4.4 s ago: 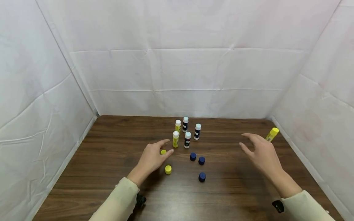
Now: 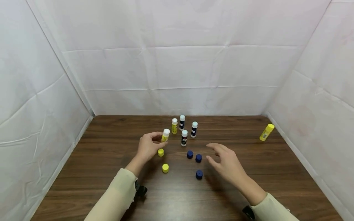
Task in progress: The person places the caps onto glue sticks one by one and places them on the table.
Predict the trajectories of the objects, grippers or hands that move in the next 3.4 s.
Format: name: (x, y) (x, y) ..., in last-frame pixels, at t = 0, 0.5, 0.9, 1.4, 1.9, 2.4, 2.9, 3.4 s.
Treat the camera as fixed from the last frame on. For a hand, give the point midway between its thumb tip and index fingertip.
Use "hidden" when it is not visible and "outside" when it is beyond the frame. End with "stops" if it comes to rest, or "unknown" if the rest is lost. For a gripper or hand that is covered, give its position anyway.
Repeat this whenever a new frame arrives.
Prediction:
yellow glue stick: (165, 137) (163, 139) (161, 138) (160, 139) (159, 139) stops
left hand: (168, 137) (166, 140) (164, 140) (164, 140) stops
right hand: (207, 149) (196, 149) (187, 151) (173, 158) (166, 166) (164, 171) stops

